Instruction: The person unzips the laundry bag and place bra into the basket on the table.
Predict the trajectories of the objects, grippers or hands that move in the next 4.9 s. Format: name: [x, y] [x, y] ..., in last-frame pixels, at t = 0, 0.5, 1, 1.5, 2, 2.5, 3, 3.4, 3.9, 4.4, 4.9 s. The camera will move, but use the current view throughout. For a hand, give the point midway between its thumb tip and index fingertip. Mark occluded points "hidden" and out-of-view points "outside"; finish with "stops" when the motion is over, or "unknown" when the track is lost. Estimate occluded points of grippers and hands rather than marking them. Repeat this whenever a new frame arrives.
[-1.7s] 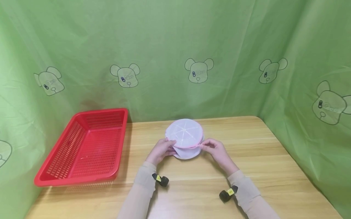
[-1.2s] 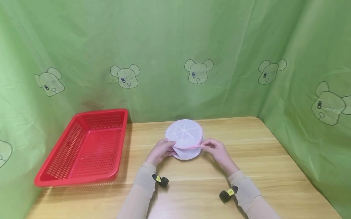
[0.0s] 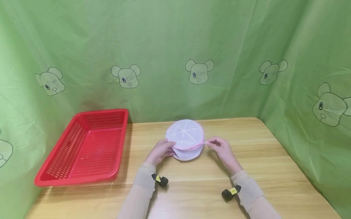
right hand: [214, 142] [214, 142] [216, 141] [217, 140] [217, 139] [217, 140] [216, 141] [215, 142] [210, 144] [208, 145] [206, 147]

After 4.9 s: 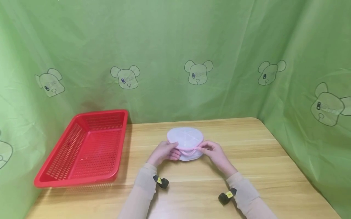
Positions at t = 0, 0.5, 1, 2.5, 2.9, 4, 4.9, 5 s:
right hand: [206, 147] [206, 147] [206, 147] [209, 145] [210, 145] [211, 144] stops

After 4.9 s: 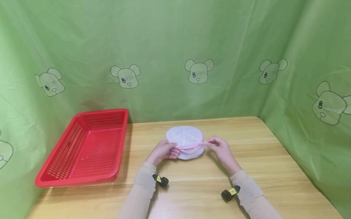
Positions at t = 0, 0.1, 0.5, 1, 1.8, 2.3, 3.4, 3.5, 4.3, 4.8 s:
right hand: [213, 141] [213, 142] [214, 141] [214, 141] [212, 143] [210, 144] [207, 146] [207, 146] [208, 145] [209, 144]

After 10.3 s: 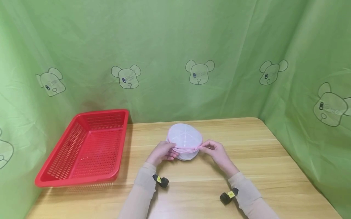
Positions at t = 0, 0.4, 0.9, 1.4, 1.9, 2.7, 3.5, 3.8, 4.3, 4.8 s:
right hand: [208, 146] [209, 146] [211, 145] [211, 144] [212, 143] [214, 142] [216, 141] [215, 142] [213, 142] [212, 144]

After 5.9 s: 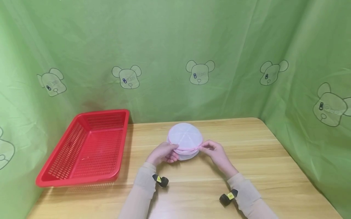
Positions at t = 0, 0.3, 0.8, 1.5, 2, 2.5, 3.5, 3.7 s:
right hand: [207, 146] [207, 147] [208, 146] [210, 145] [212, 143] [213, 143] stops

